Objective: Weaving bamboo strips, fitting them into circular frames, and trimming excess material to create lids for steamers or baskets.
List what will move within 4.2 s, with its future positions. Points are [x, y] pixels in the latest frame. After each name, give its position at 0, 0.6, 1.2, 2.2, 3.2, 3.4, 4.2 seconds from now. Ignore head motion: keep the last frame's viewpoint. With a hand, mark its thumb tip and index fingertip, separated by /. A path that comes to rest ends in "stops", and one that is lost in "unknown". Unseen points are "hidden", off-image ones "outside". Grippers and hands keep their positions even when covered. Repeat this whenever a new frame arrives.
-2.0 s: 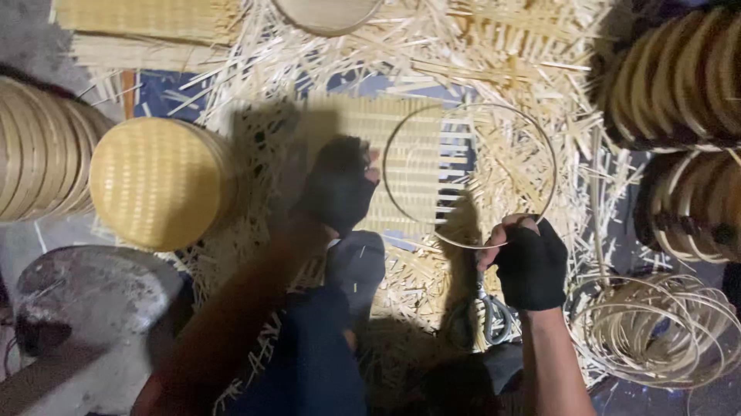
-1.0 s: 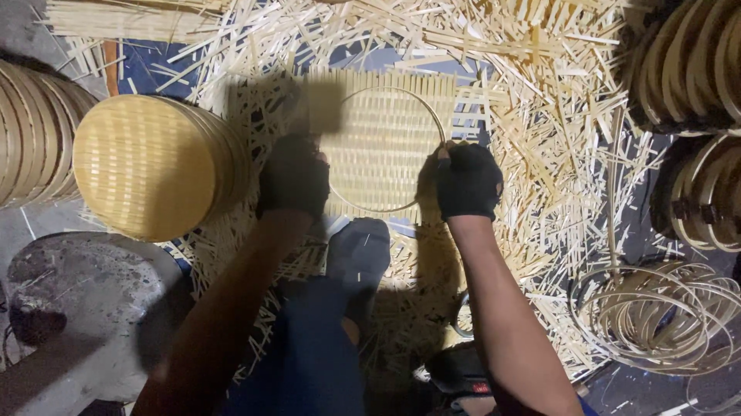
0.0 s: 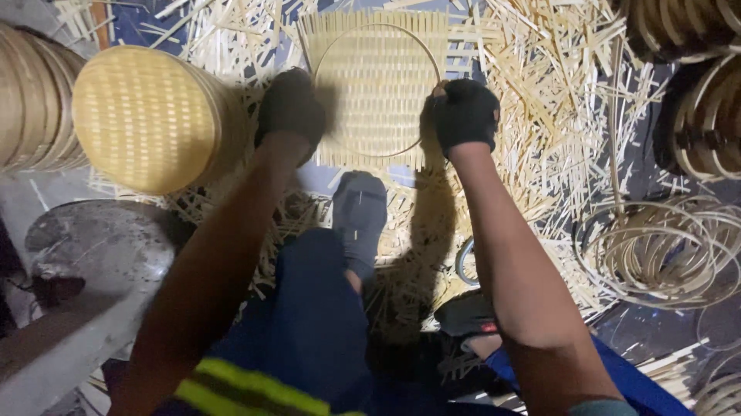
thin bamboo hoop: [377, 90] [382, 132] [383, 142] [375, 134] [379, 143] [376, 140] [377, 135]
woven bamboo mat: [375, 89] [381, 129] [382, 138] [376, 130] [378, 141] [376, 140] [377, 135]
left hand: [318, 105]/[307, 101] [317, 134]/[318, 123] [351, 110]/[337, 111] [343, 98]/[319, 86] [351, 97]/[340, 72] [358, 94]/[359, 78] [360, 83]/[359, 81]
right hand: [436, 90]/[441, 92] [439, 134]/[444, 145] [438, 141]/[440, 141] [431, 86]/[427, 108] [400, 97]/[399, 75] [392, 77]/[391, 81] [393, 58]/[393, 77]

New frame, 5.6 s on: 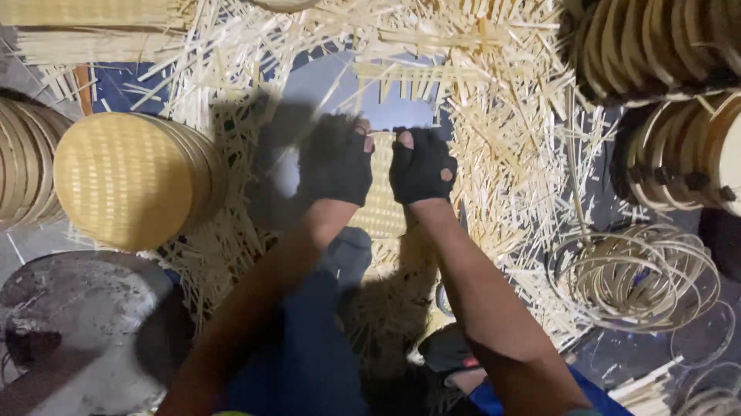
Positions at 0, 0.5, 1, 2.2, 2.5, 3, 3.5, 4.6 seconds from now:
thin bamboo hoop: [380, 185] [379, 175] [381, 174] hidden hidden [369, 199] outside [426, 301]
woven bamboo mat: [380, 185] [379, 175] [378, 175] [343, 113] [348, 124] [384, 196] outside [366, 387]
round wooden mold with block handle: hidden hidden hidden [374, 150] [374, 153] [396, 195] outside [432, 297]
large metal scissors: [445, 296] [445, 296] [445, 296] hidden hidden hidden hidden [484, 216]
left hand: [371, 135]/[360, 120] [365, 112]/[359, 126] [338, 140]/[338, 144] [327, 208]/[299, 165] [330, 204]/[304, 165] [317, 212]/[296, 167] outside/[598, 306] [379, 327]/[386, 244]
right hand: [402, 136]/[397, 135] [412, 112]/[402, 129] [419, 116]/[415, 127] [360, 176]/[361, 140] [364, 179]/[366, 148] [387, 212]/[419, 173] outside [488, 278]/[493, 271]

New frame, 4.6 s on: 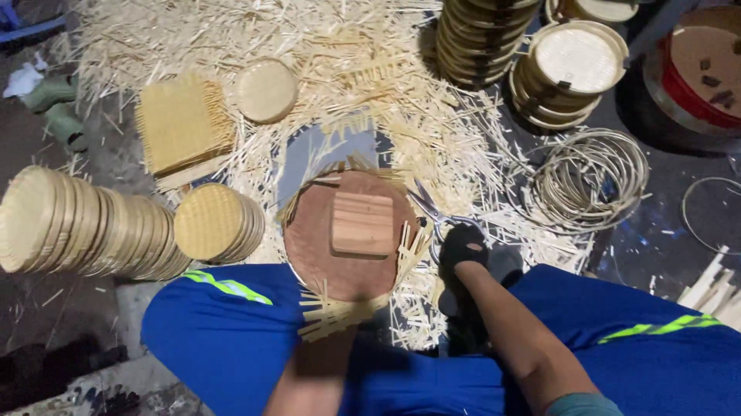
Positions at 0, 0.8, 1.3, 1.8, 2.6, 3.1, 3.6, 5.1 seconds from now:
thin bamboo hoop: [350, 237] [329, 239] [345, 252] [334, 246] [339, 251] [338, 254] [343, 259] [330, 257]
woven bamboo mat: [342, 307] [332, 313] [337, 329] [307, 310] [255, 259] [264, 231] [282, 229] [351, 173]
round wooden mold with block handle: [352, 233] [331, 235] [350, 249] [338, 243] [344, 252] [342, 252] [346, 258] [334, 255]
large metal scissors: [434, 215] [453, 211] [455, 231] [452, 232] [444, 219] [438, 221] [436, 228] [444, 225]
left hand: [312, 243]/[318, 217] [321, 264]/[327, 239] [347, 272]/[353, 247] [355, 274]/[361, 250] [361, 282]/[368, 258] [358, 285]/[366, 262] [358, 284]/[365, 262] [364, 289]/[373, 271]
right hand: [446, 246]/[451, 241] [451, 227]/[463, 208] [457, 248]/[465, 230] [454, 251]/[463, 229] [448, 231]/[463, 220] [433, 243]/[453, 222] [435, 244]/[458, 227] [447, 235]/[461, 227]

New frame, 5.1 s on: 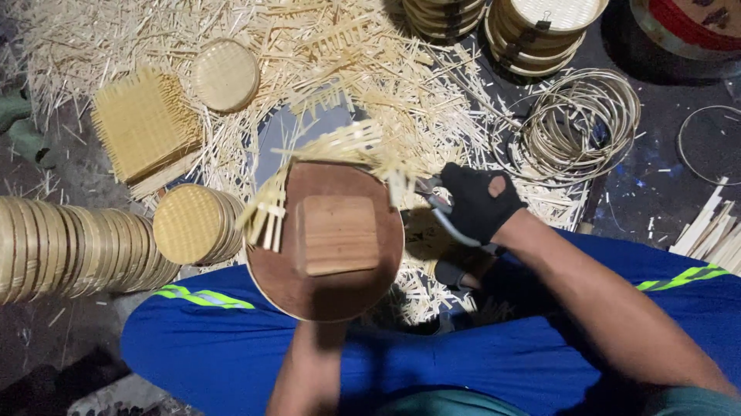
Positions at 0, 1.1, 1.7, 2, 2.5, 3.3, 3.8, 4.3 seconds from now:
thin bamboo hoop: [324, 242] [319, 241] [321, 243] [338, 250] [340, 253] [327, 249] [348, 261] [345, 263]
woven bamboo mat: [330, 153] [340, 163] [340, 168] [355, 176] [374, 185] hidden hidden hidden
round wooden mold with block handle: [328, 239] [321, 238] [324, 241] [340, 247] [343, 251] [330, 247] [351, 259] [348, 264]
large metal scissors: [425, 191] [441, 196] [421, 187] [425, 195] [427, 197] [440, 190] [426, 193] [447, 192]
right hand: [433, 200]/[447, 189] [449, 194]/[454, 180] [448, 206]/[447, 190] [448, 212]/[443, 197] [442, 211]/[436, 195] [462, 201]/[458, 194] [445, 202]/[448, 187] [474, 205]/[471, 194]

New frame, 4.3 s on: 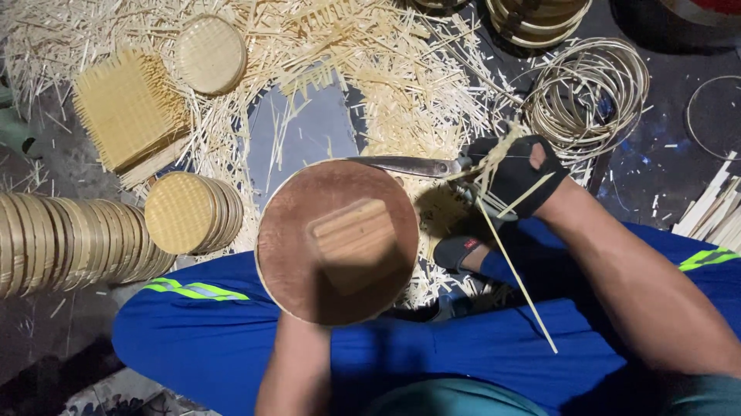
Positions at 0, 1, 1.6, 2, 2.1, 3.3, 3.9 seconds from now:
thin bamboo hoop: [337, 243] [358, 252] [379, 273] [318, 239] [315, 230] [384, 212] [381, 205]
woven bamboo mat: hidden hidden hidden hidden hidden [368, 179] [371, 164]
round wooden mold with block handle: [340, 243] [362, 252] [383, 274] [322, 237] [318, 227] [389, 223] [383, 215]
large metal scissors: [446, 169] [453, 168] [452, 173] [426, 160] [420, 149] [394, 152] [394, 152]
left hand: [354, 238]/[367, 226] [375, 236]/[395, 218] [367, 236]/[387, 204] [351, 239]/[371, 193] [342, 238]/[364, 187] [330, 223]/[334, 181] [331, 209]/[330, 191]
right hand: [473, 182]/[469, 169] [481, 163]/[482, 147] [470, 176]/[466, 153] [437, 182]/[445, 167] [419, 170]/[421, 177] [452, 172]/[459, 190] [431, 182]/[424, 155]

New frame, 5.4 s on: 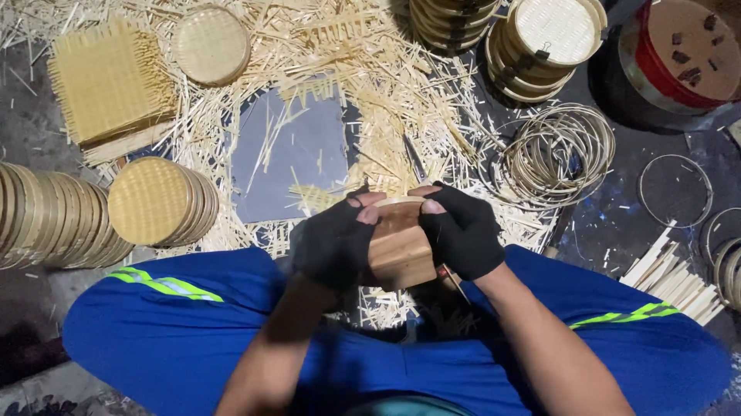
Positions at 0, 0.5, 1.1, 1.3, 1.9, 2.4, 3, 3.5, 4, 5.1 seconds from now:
thin bamboo hoop: [397, 225] [393, 226] [398, 208] [376, 189] [403, 187] [414, 223] [422, 230] [420, 226] [345, 198] [391, 178]
woven bamboo mat: [399, 201] [391, 180] [398, 188] [377, 166] [394, 172] hidden hidden hidden [345, 198] [391, 178]
round wooden mold with block handle: [399, 239] [397, 230] [399, 223] [384, 193] [408, 193] [423, 217] [434, 219] [428, 217] [440, 194] [434, 239]
left hand: [372, 211]/[378, 200] [354, 207]/[359, 180] [365, 209]/[367, 192] [349, 202]/[347, 182] [375, 201]/[380, 187] [410, 198]/[413, 198] [423, 213]/[420, 214] [419, 206]/[413, 208] [315, 179]/[323, 185] [334, 182]/[334, 175]
right hand: [426, 208]/[415, 200] [451, 190]/[446, 204] [436, 189]/[423, 182] [443, 185]/[437, 197] [399, 233]/[425, 172] [410, 240]/[419, 222] [398, 250]/[423, 219] [400, 254]/[430, 228] [422, 209]/[449, 186] [445, 161]/[443, 165]

